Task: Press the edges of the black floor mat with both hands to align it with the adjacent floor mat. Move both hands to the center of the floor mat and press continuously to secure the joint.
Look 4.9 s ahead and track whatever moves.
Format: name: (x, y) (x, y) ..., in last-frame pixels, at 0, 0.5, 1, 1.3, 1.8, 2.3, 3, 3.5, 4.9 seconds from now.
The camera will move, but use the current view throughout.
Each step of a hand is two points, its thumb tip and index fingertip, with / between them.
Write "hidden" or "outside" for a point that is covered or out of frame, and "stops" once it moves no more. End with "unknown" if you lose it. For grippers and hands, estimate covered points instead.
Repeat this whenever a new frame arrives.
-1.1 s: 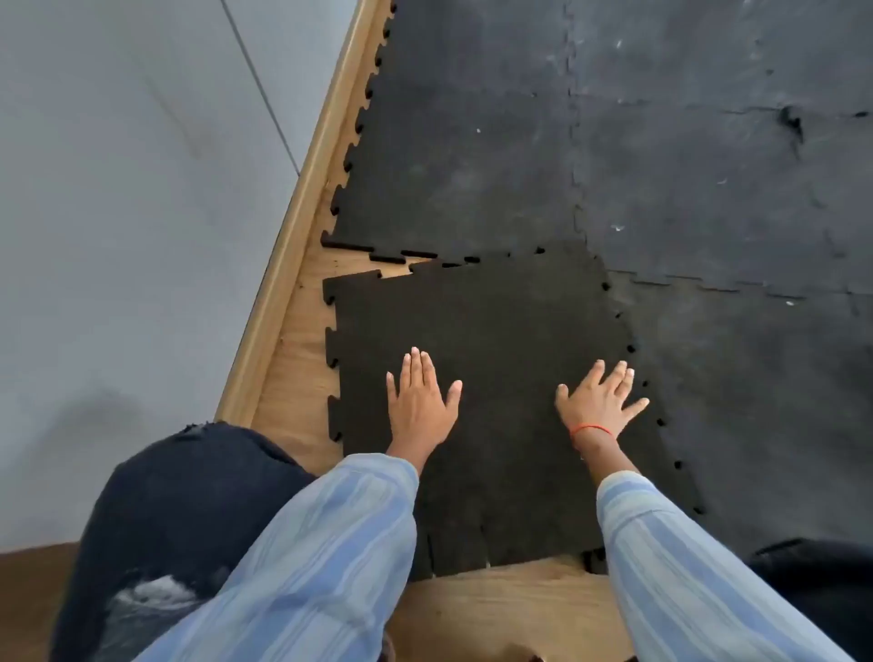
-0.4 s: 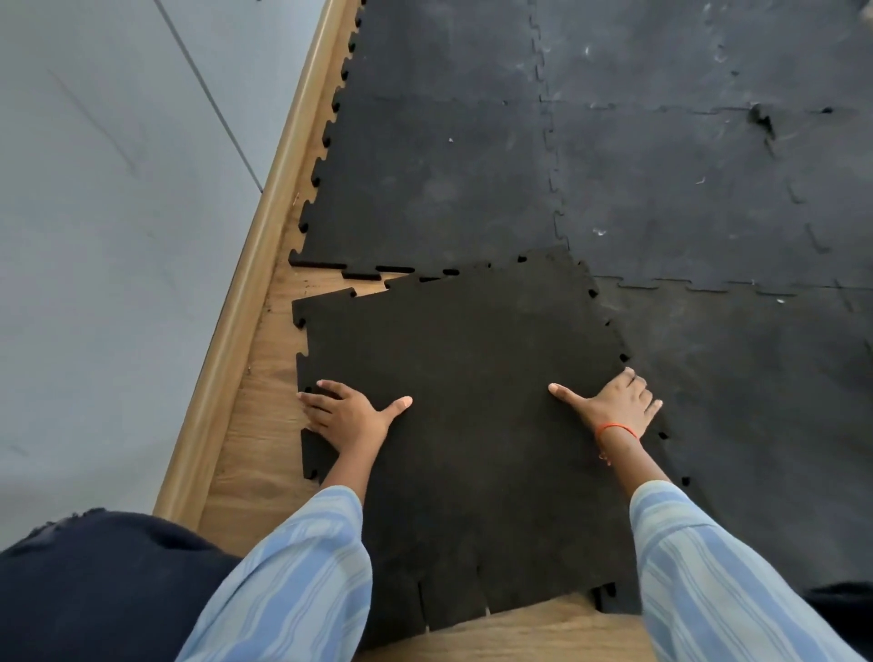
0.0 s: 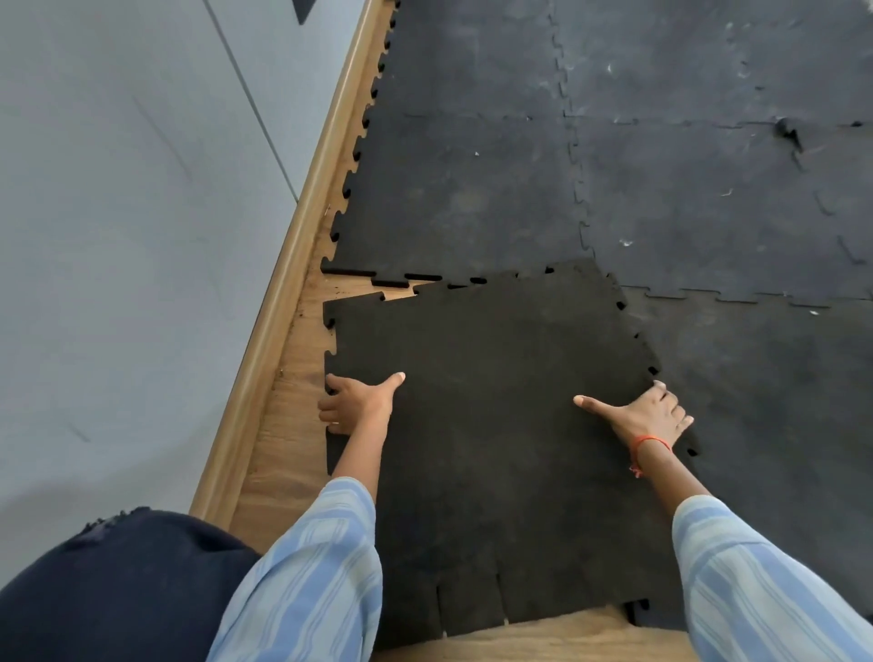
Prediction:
black interlocking floor mat tile: (494, 437) (471, 420) (450, 427) (449, 426) (445, 420) (441, 419) (445, 415) (449, 406) (442, 420)
left hand: (402, 376)/(330, 379) (368, 336)/(295, 346) (385, 360)/(305, 346) (384, 365)/(304, 349) (385, 372)/(305, 350) (467, 391)/(401, 349) (515, 374)/(470, 314) (522, 368)/(493, 288) (429, 330)/(377, 284)
right hand: (576, 400)/(660, 391) (568, 392)/(639, 395) (536, 411)/(615, 420) (533, 409)/(612, 411) (541, 394)/(589, 415) (542, 406)/(608, 385) (556, 352)/(597, 325) (546, 335)/(569, 304) (559, 349)/(598, 326)

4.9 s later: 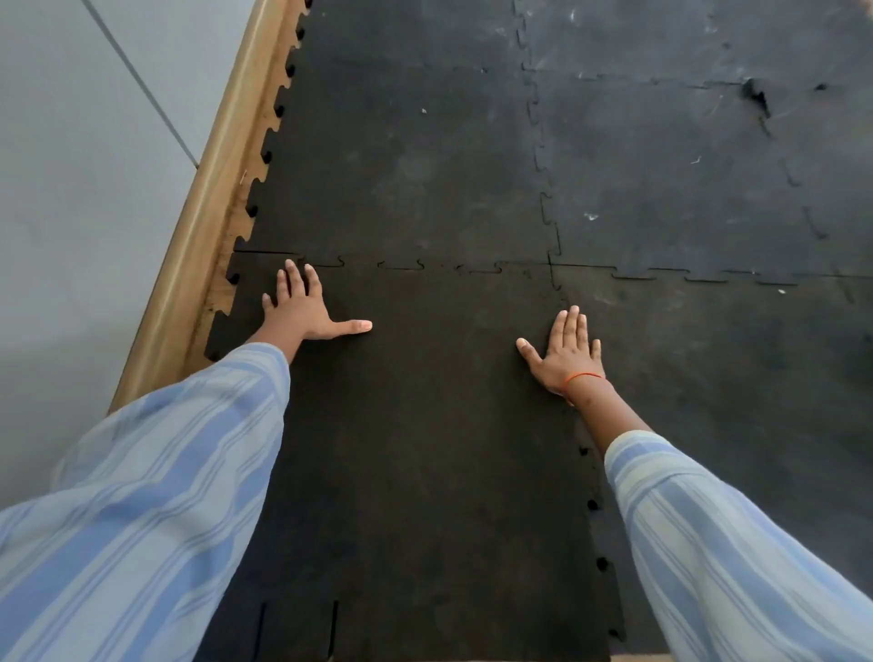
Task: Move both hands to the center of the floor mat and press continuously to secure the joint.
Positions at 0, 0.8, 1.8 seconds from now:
left hand: (371, 324)/(307, 269) (466, 444)/(433, 393) (466, 447)/(432, 401)
right hand: (521, 341)/(564, 314) (532, 434)/(574, 402) (550, 528)/(603, 503)

